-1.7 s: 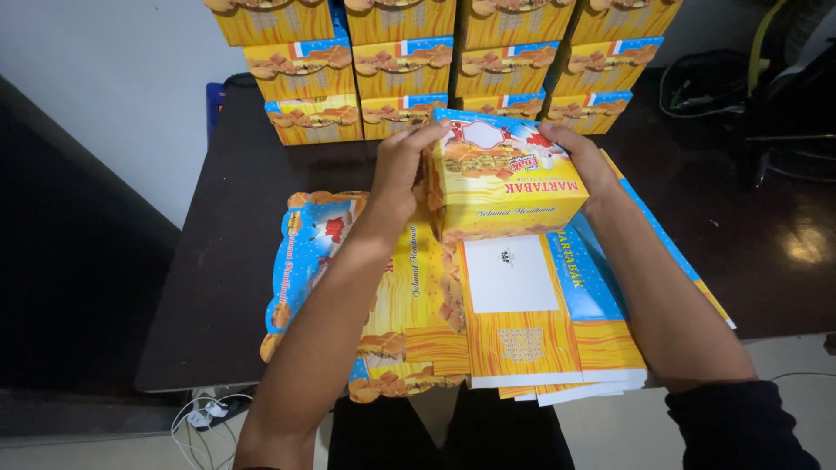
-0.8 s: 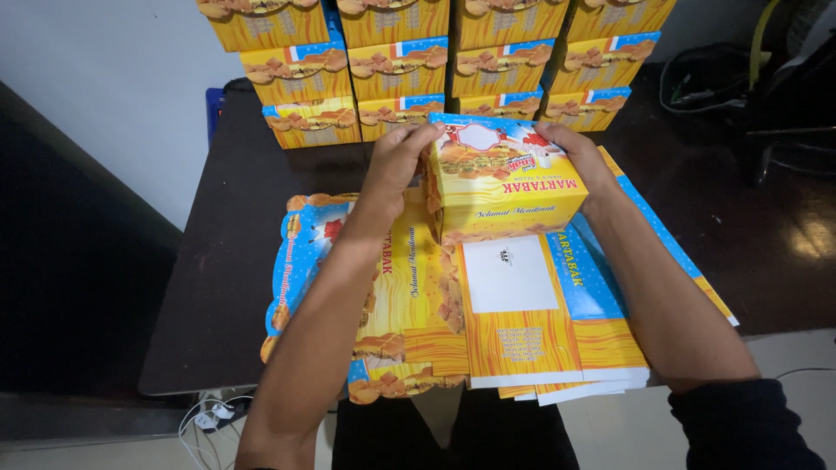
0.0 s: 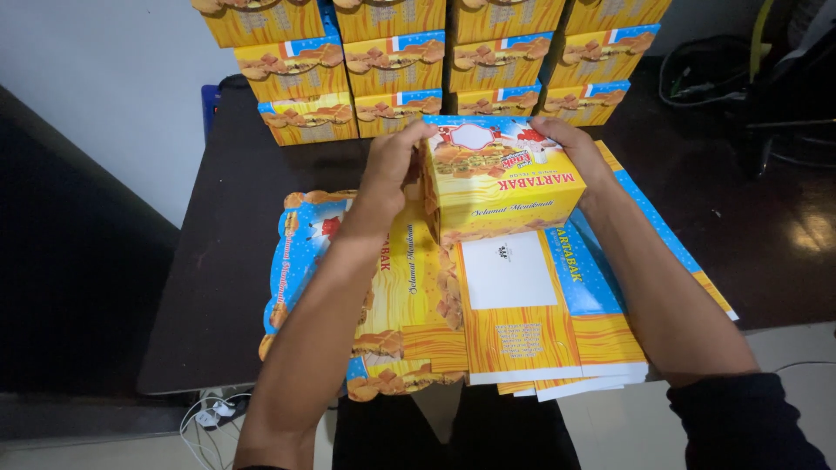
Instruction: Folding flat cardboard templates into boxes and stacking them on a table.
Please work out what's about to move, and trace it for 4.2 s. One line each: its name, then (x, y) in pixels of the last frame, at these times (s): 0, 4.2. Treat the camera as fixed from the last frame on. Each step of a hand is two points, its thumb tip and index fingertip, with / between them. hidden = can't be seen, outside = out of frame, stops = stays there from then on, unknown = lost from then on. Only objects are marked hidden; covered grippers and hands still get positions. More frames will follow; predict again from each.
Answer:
left hand: (439, 131)/(429, 144) (419, 121)/(434, 137)
right hand: (524, 120)/(524, 134) (538, 79)/(543, 81)

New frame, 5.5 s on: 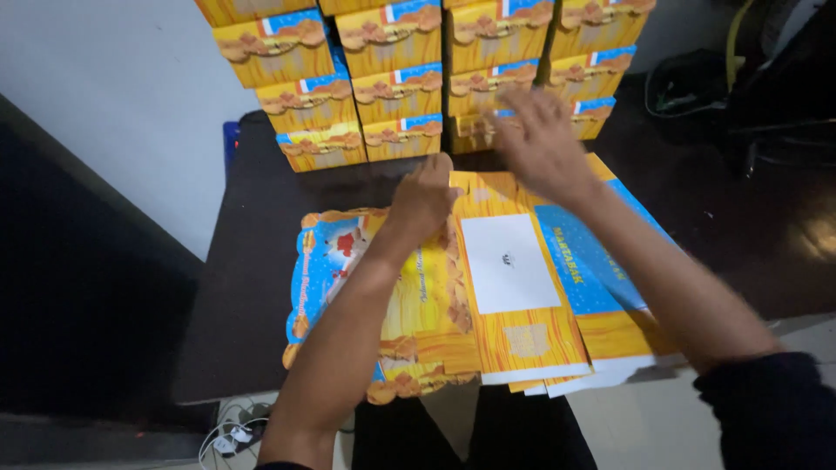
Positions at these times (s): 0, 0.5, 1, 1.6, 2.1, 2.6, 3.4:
left hand: (462, 195)/(449, 171) (458, 193)/(449, 176) (460, 188)/(451, 167) (462, 187)/(452, 165) (461, 188)/(452, 164) (448, 130)/(435, 115) (447, 141)/(406, 86)

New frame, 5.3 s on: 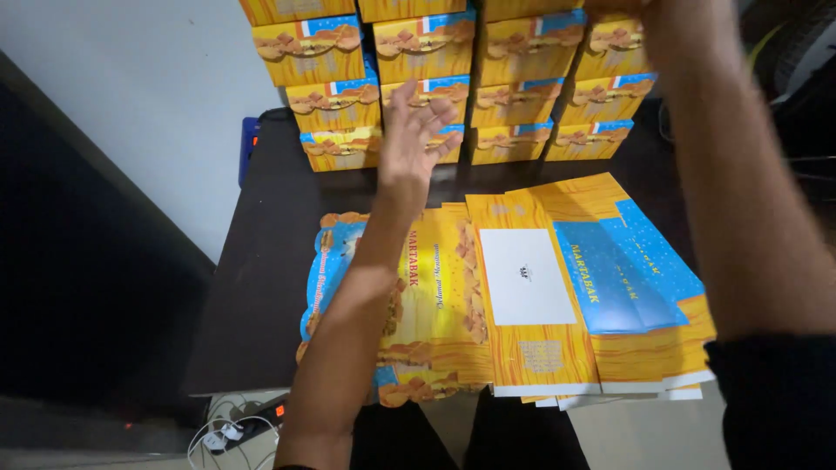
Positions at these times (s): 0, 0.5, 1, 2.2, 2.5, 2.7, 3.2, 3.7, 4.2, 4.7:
printed cardboard martabak box template: (487, 281) (487, 281) (487, 281) (470, 268) (467, 260) (468, 259) (475, 263) (477, 270) (487, 242) (488, 130)
left hand: (390, 103)/(411, 79) (421, 120)/(424, 117) (415, 125)/(420, 126) (478, 270)/(462, 223) (448, 217)/(424, 188) (445, 222)/(425, 196) (457, 217)/(439, 183) (462, 187)/(447, 179) (462, 122)/(479, 127) (493, 132)/(485, 150)

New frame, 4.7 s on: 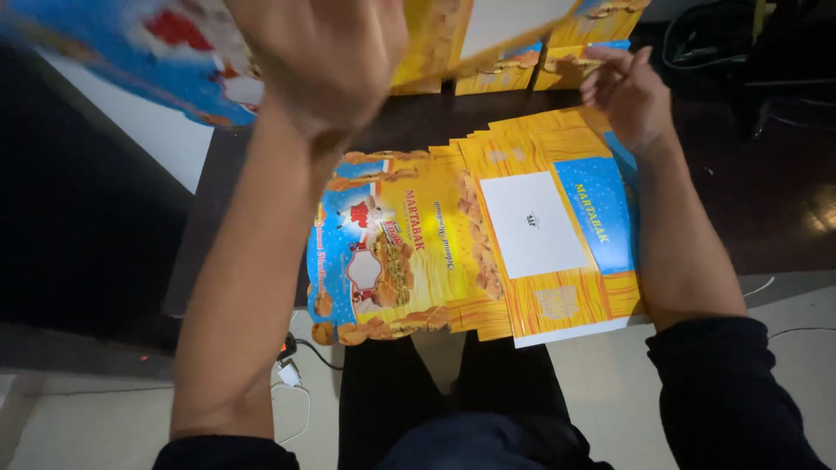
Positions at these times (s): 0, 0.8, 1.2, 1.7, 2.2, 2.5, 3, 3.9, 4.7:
printed cardboard martabak box template: (425, 29) (453, 187) (438, 187) (426, 192) (419, 205) (420, 200) (394, 205) (395, 202) (443, 165)
left hand: (433, 32)/(426, 55) (496, 295)/(475, 227) (489, 230)/(457, 239) (466, 224)/(450, 236) (482, 256)/(522, 241) (479, 262)/(518, 246) (521, 221)/(511, 173) (515, 213)/(531, 211) (523, 201)/(554, 187)
right hand: (641, 49)/(588, 63) (551, 92)/(542, 86) (558, 191)/(534, 163) (606, 303)/(555, 226) (588, 204)/(568, 216) (572, 186)/(577, 200) (507, 213)/(509, 183) (516, 239)/(528, 240) (551, 215)/(552, 217)

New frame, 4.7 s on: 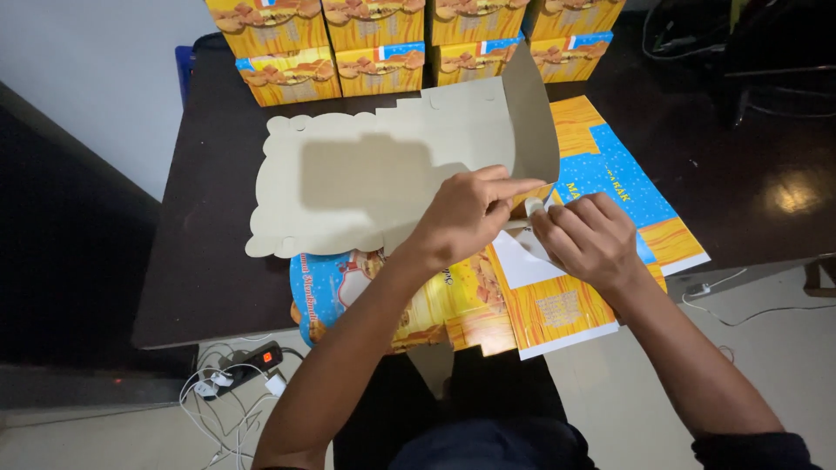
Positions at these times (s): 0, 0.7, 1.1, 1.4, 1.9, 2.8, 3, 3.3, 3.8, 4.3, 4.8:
printed cardboard martabak box template: (425, 170) (426, 168) (427, 169) (423, 171) (421, 182) (387, 232) (389, 234) (388, 240) (389, 231) (420, 177) (441, 165)
left hand: (507, 200)/(538, 184) (506, 204)/(543, 186) (508, 206)/(545, 191) (533, 222)/(547, 196) (520, 246)/(512, 235) (503, 310)/(484, 224) (415, 378)/(424, 274) (396, 341)/(415, 307) (402, 290)/(403, 278) (499, 251)/(487, 249) (528, 197)/(524, 196)
right hand: (536, 213)/(538, 215) (535, 213)/(538, 216) (535, 211)/(538, 216) (539, 214)/(537, 214) (567, 212)/(569, 183) (593, 149)/(584, 139) (547, 235)/(546, 217) (465, 293)/(450, 261) (475, 293)/(467, 286) (475, 279)/(474, 303) (494, 273)/(488, 294)

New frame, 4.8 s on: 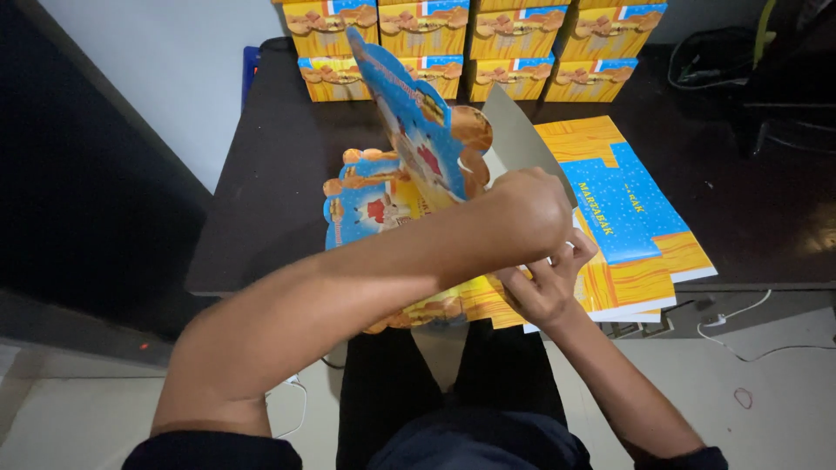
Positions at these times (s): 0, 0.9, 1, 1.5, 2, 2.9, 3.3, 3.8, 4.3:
printed cardboard martabak box template: (464, 163) (472, 181) (454, 176) (435, 206) (449, 209) (448, 202) (448, 202) (443, 187) (466, 159)
left hand: (544, 206)/(540, 205) (525, 220)/(535, 233) (497, 242)/(495, 249) (407, 269)/(403, 265) (406, 260)/(403, 269) (392, 228)/(413, 235) (403, 241)/(403, 261) (379, 234)/(429, 212) (403, 192)/(409, 204)
right hand: (502, 252)/(495, 272) (509, 256)/(513, 261) (510, 253)/(514, 259) (585, 192)/(586, 203) (581, 232)/(552, 211) (594, 234)/(561, 224) (589, 235)/(562, 222) (576, 216)/(570, 201) (608, 201)/(612, 201)

